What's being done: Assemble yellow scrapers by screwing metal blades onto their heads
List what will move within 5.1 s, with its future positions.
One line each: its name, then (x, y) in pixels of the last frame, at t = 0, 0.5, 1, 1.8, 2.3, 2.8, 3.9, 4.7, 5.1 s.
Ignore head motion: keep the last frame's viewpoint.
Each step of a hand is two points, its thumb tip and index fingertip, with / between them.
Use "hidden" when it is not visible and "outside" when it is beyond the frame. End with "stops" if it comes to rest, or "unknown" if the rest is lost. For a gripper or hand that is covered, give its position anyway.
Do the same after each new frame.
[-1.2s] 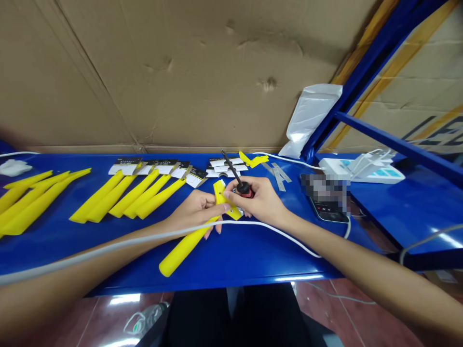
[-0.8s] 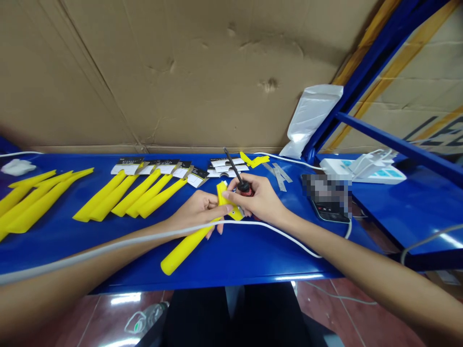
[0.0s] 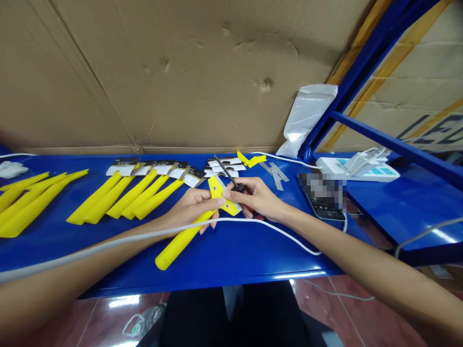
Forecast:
yellow scraper with metal blade: (203, 218) (207, 213) (221, 190) (202, 196) (197, 194) (197, 200) (197, 206) stops
red and black screwdriver: (238, 187) (241, 185) (246, 180) (253, 169) (249, 176) (245, 183) (245, 185) (259, 168) (244, 184)
left hand: (229, 200)/(222, 214) (229, 202)/(223, 200) (216, 202)/(233, 195) (219, 191)/(216, 180) (208, 186)/(202, 172) (210, 191)/(206, 176) (213, 194)/(210, 179) stops
right hand: (222, 195)/(225, 197) (225, 191)/(227, 194) (230, 182)/(234, 189) (239, 164)/(235, 175) (238, 184)/(239, 181) (237, 193)/(237, 193) (237, 194)/(238, 194) (243, 166)/(248, 170) (233, 186)/(237, 188)

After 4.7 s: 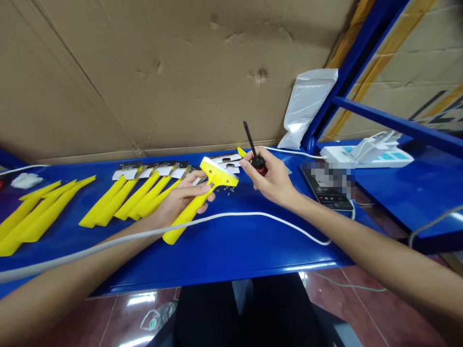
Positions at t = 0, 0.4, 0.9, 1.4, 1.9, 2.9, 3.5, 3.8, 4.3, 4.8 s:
red and black screwdriver: (258, 162) (243, 179) (241, 181) (241, 179) (242, 178) (242, 179) (247, 174) (248, 174) (249, 174) (249, 187)
left hand: (212, 188)/(208, 176) (212, 188)/(208, 176) (214, 190)/(211, 178) (215, 192)/(211, 179) (216, 193)/(213, 179) (217, 193)/(214, 180) (215, 192)/(211, 178) (214, 192)/(210, 178) (207, 192)/(207, 173) (209, 199)/(214, 178)
right hand: (241, 161)/(246, 165) (232, 182)/(236, 184) (231, 185)/(234, 186) (226, 186)/(233, 186) (224, 187)/(234, 186) (227, 186)/(234, 187) (223, 187)/(237, 180) (223, 187)/(237, 177) (229, 180)/(238, 179) (232, 200)/(228, 193)

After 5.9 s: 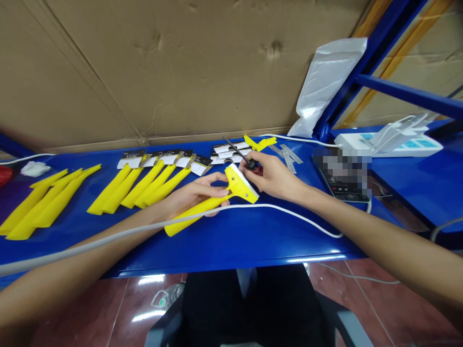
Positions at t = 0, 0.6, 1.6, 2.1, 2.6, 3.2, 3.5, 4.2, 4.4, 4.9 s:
yellow scraper with metal blade: (212, 201) (213, 200) (213, 201) (213, 201) (211, 199) (207, 193) stops
red and black screwdriver: (252, 165) (245, 176) (246, 174) (248, 168) (255, 160) (264, 143) (270, 138) (290, 122) (294, 123) (284, 131)
left hand: (230, 193)/(232, 185) (230, 191)/(228, 184) (231, 192)/(229, 185) (231, 192)/(231, 185) (230, 187)/(227, 180) (223, 179)/(220, 169) (225, 179)/(219, 169) (224, 177)/(220, 170) stops
right hand: (241, 169)/(242, 172) (235, 181)/(236, 183) (232, 179)/(238, 183) (230, 178)/(239, 175) (238, 162)/(249, 153) (260, 140)/(257, 127) unknown

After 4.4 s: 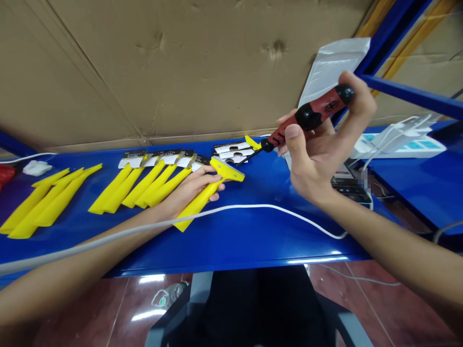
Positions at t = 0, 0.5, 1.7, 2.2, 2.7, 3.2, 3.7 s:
red and black screwdriver: (297, 123) (286, 131) (277, 136) stops
right hand: (289, 130)/(341, 81) (279, 142)/(321, 84) (260, 155)/(307, 89) (265, 155)/(306, 95) (260, 162)/(307, 95) (255, 168)/(307, 96) (253, 167)/(306, 97)

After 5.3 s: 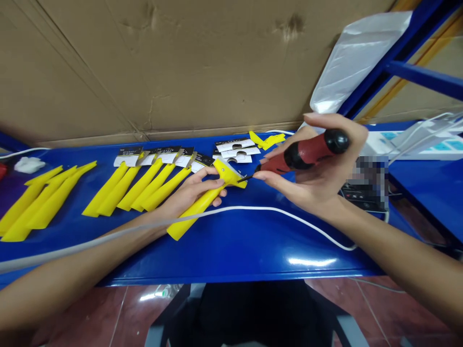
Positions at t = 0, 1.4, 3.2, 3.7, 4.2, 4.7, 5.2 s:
red and black screwdriver: hidden (289, 149) (280, 145) (278, 145) stops

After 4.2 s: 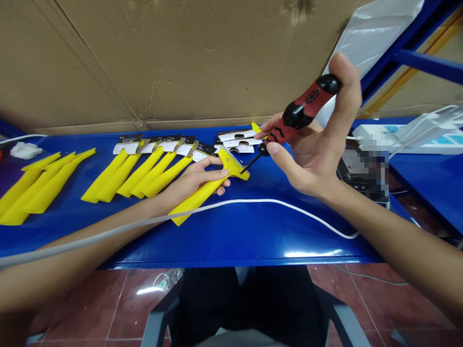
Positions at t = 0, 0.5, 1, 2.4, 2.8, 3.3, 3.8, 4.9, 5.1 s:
red and black screwdriver: (288, 121) (286, 124) (285, 121) (288, 123) (288, 125) (294, 117) stops
right hand: (262, 165)/(338, 60) (258, 172)/(333, 66) (262, 164)/(333, 63) (259, 166)/(328, 69) (261, 156)/(321, 74) (270, 140)/(332, 68) (301, 110)/(329, 82) (285, 130)/(334, 80) (282, 129)/(335, 82)

